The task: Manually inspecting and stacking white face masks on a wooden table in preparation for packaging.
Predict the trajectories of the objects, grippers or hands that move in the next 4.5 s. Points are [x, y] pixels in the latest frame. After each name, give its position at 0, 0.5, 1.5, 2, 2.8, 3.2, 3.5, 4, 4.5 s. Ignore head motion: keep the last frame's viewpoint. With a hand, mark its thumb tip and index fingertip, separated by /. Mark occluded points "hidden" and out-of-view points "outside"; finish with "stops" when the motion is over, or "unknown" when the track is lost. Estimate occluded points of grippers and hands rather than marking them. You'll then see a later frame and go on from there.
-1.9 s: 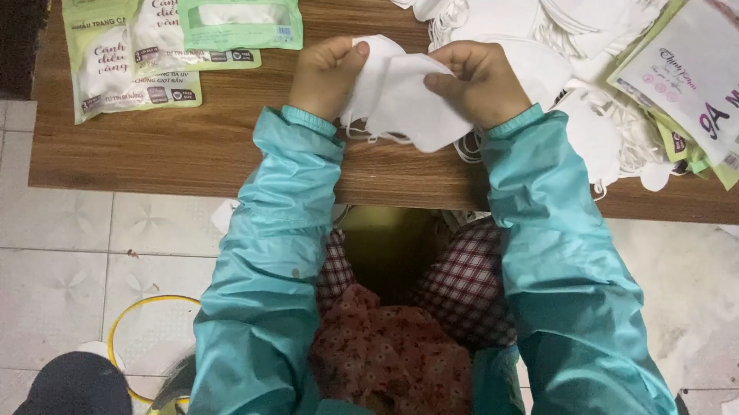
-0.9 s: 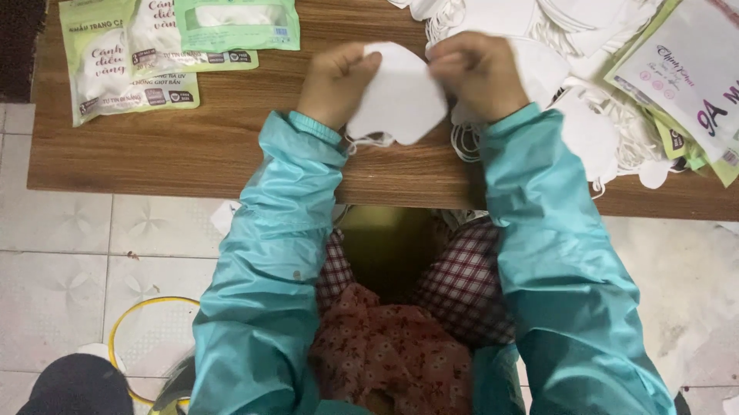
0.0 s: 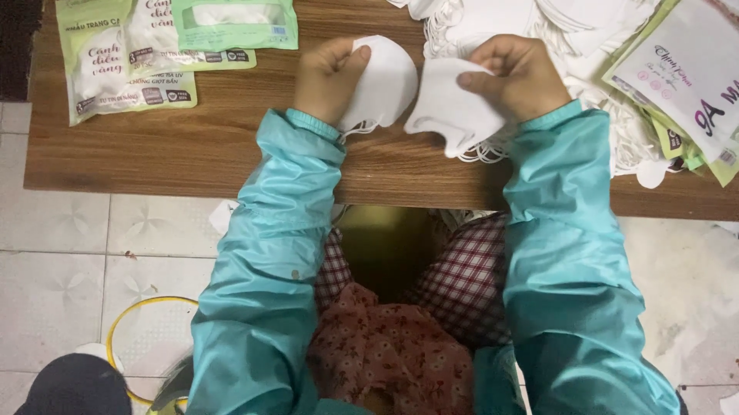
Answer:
stack of white face masks: [379, 81] [384, 97] [380, 85] [379, 83] [385, 97] [388, 98] [391, 99] [400, 92] [395, 94]
white face mask: [457, 104] [403, 105] [384, 87] [382, 85] hidden hidden hidden hidden hidden
white face mask: hidden [519, 71] [492, 75] [489, 68] [403, 101] [400, 100] [398, 100] [404, 94] [398, 95]
left hand: [366, 50]/[375, 47] [386, 63]/[395, 53] [368, 51]/[377, 43] [368, 52]/[378, 42] [384, 59]/[393, 61] [390, 59]/[397, 60] [389, 66]/[391, 46] [390, 75]/[403, 62] [387, 73]/[394, 67]
right hand: [458, 78]/[466, 66] [414, 80]/[420, 70] [514, 77]/[520, 39] [509, 40]/[513, 40] [418, 74]/[429, 70] [410, 75]/[422, 72] [412, 74]/[424, 64] [416, 79]/[422, 73] [501, 73]/[513, 36]

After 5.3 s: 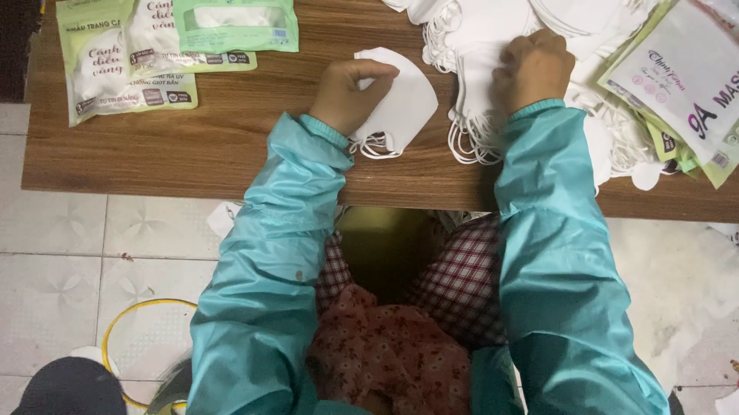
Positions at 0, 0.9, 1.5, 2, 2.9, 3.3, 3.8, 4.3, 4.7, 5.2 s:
white face mask: [487, 76] [420, 110] [407, 101] [402, 102] hidden hidden hidden hidden hidden hidden
white face mask: hidden [503, 78] [503, 78] [483, 82] [432, 105] [416, 107] [403, 102] [404, 101] [397, 103] [389, 93]
white face mask: hidden hidden hidden hidden hidden [500, 79] [500, 79] [500, 79] [479, 81] [454, 77]
left hand: [392, 75]/[398, 73] [399, 72]/[399, 90] [389, 64]/[396, 68] [388, 64]/[395, 70] [394, 66]/[374, 93] [398, 69]/[405, 83] [391, 66]/[372, 95] [387, 65]/[368, 94] [387, 66]/[364, 94] [378, 59]/[355, 89]
right hand: [504, 71]/[508, 56] [411, 96]/[422, 75] [492, 78]/[501, 46] [497, 70]/[502, 50] [429, 71]/[435, 69] [417, 80]/[425, 77] [444, 58]/[450, 58] [494, 80]/[507, 44] [501, 74]/[504, 56] [465, 59]/[487, 37]

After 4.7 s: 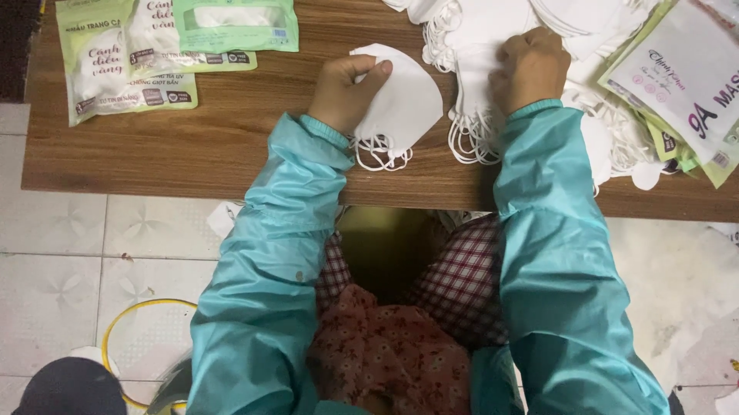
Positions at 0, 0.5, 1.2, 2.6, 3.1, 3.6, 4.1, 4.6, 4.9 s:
white face mask: [483, 78] [467, 70] [419, 104] [402, 98] [402, 98] [404, 97] [403, 97] [398, 98] [391, 92]
left hand: [388, 64]/[365, 93] [379, 57]/[356, 87] [389, 60]/[398, 76] [388, 61]/[374, 90] [390, 63]/[384, 88] [390, 62]/[389, 83] [389, 62]/[389, 83] [388, 62]/[372, 90] [378, 55]/[362, 87]
right hand: [502, 73]/[505, 55] [467, 58]/[489, 36] [419, 89]/[425, 80] [503, 67]/[498, 55] [495, 70]/[497, 50] [496, 66]/[498, 61] [494, 69]/[500, 55] [509, 52]/[505, 45] [503, 23]/[510, 23]

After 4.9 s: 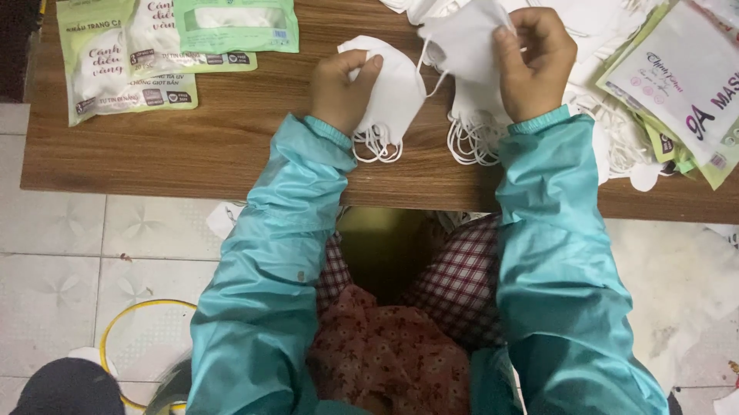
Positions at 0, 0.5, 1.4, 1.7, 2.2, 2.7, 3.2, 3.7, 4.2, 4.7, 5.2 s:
stack of white face masks: [389, 90] [399, 101] [401, 99] [401, 100] [400, 99] [400, 99] [397, 97] [387, 96] [397, 98] [394, 89] [395, 91]
white face mask: hidden [420, 109] [403, 100] [405, 100] [399, 100] [401, 100] [394, 99] hidden hidden hidden hidden
white face mask: hidden [490, 79] [490, 79] [490, 79] [466, 77] [466, 76] [463, 74] [435, 89] [411, 97] [398, 89] [397, 91]
left hand: [378, 56]/[362, 87] [392, 67]/[401, 74] [392, 70]/[399, 75] [392, 68]/[398, 78] [391, 68]/[394, 84] [393, 68]/[398, 82] [391, 67]/[395, 80] [386, 66]/[392, 77] [386, 61]/[396, 64] [380, 60]/[388, 68] [383, 61]/[386, 77]
right hand: [502, 25]/[509, 25] [420, 83]/[425, 81] [494, 62]/[488, 53] [497, 80]/[507, 46] [490, 58]/[496, 51] [487, 70]/[494, 55] [488, 61]/[498, 46] [440, 69]/[444, 66] [423, 78]/[428, 74] [470, 52]/[473, 52] [490, 73]/[495, 60]

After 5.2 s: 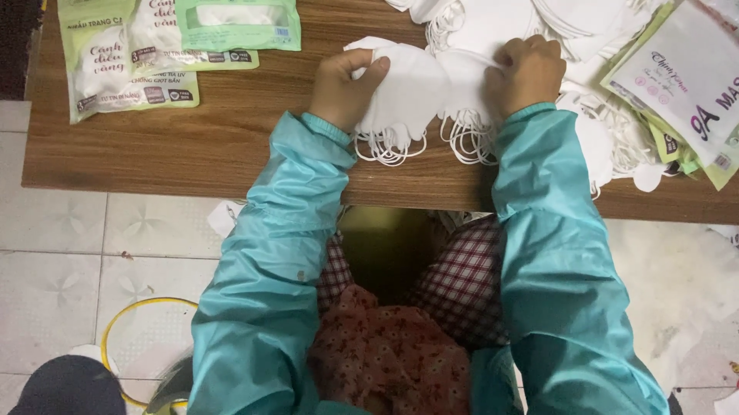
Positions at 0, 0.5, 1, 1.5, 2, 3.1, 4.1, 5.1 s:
stack of white face masks: [400, 90] [396, 91] [406, 93] [398, 77] [424, 109] [418, 108] [420, 98] [347, 33]
white face mask: [471, 83] [472, 54] [420, 95] [404, 80] [431, 109] [423, 109] hidden hidden
left hand: [388, 60]/[391, 76] [388, 61]/[395, 67] [392, 58]/[399, 63] [380, 52]/[385, 50] [411, 77]/[410, 78] [398, 78]/[399, 78] [402, 57]/[410, 56] [296, 17]/outside
right hand: [494, 72]/[500, 59] [494, 42]/[511, 31] [438, 73]/[447, 70] [505, 32]/[509, 35] [498, 37]/[500, 39] [549, 27]/[549, 23] [450, 73]/[455, 73] [393, 114]/[407, 96]

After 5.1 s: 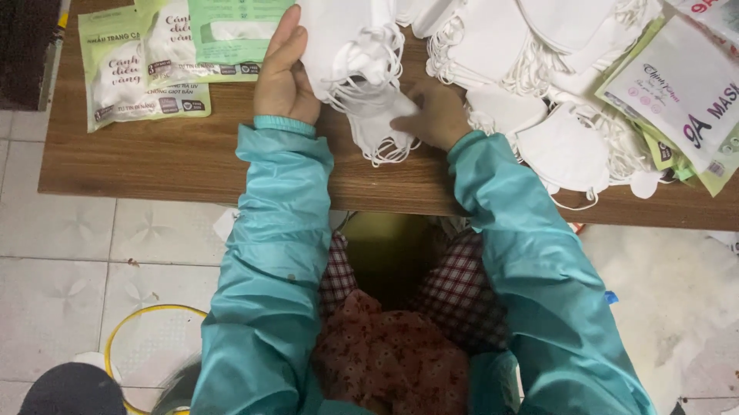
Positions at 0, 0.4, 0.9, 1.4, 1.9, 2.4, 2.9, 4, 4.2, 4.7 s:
stack of white face masks: [350, 48] [386, 67] [400, 88] [395, 89] [407, 93] [417, 103] [407, 103] [418, 108] [418, 108] [411, 106]
small bunch of white face masks: [381, 121] [506, 82] [521, 77] [499, 78] stops
white face mask: hidden hidden [533, 66] [456, 73] [416, 95] [428, 103] [413, 104] hidden hidden hidden
white face mask: hidden hidden hidden hidden [508, 62] [505, 70] [482, 78] [427, 112] [426, 112] [417, 108]
left hand: [302, 34]/[295, 10] [354, 58]/[353, 37] [384, 65]/[387, 58] [397, 63]/[397, 55] [389, 66]/[392, 77] [397, 74]/[403, 80] [397, 74]/[389, 97] [410, 79]/[417, 90] [408, 78]/[415, 86] [399, 77]/[387, 101]
right hand: [393, 124]/[407, 107] [521, 89]/[551, 64] [544, 81]/[573, 41] [464, 87]/[475, 73] [476, 72]/[486, 60] [505, 84]/[532, 51] [505, 62]/[519, 50] [440, 90]/[441, 86] [438, 90]/[441, 85] [500, 78]/[529, 43]

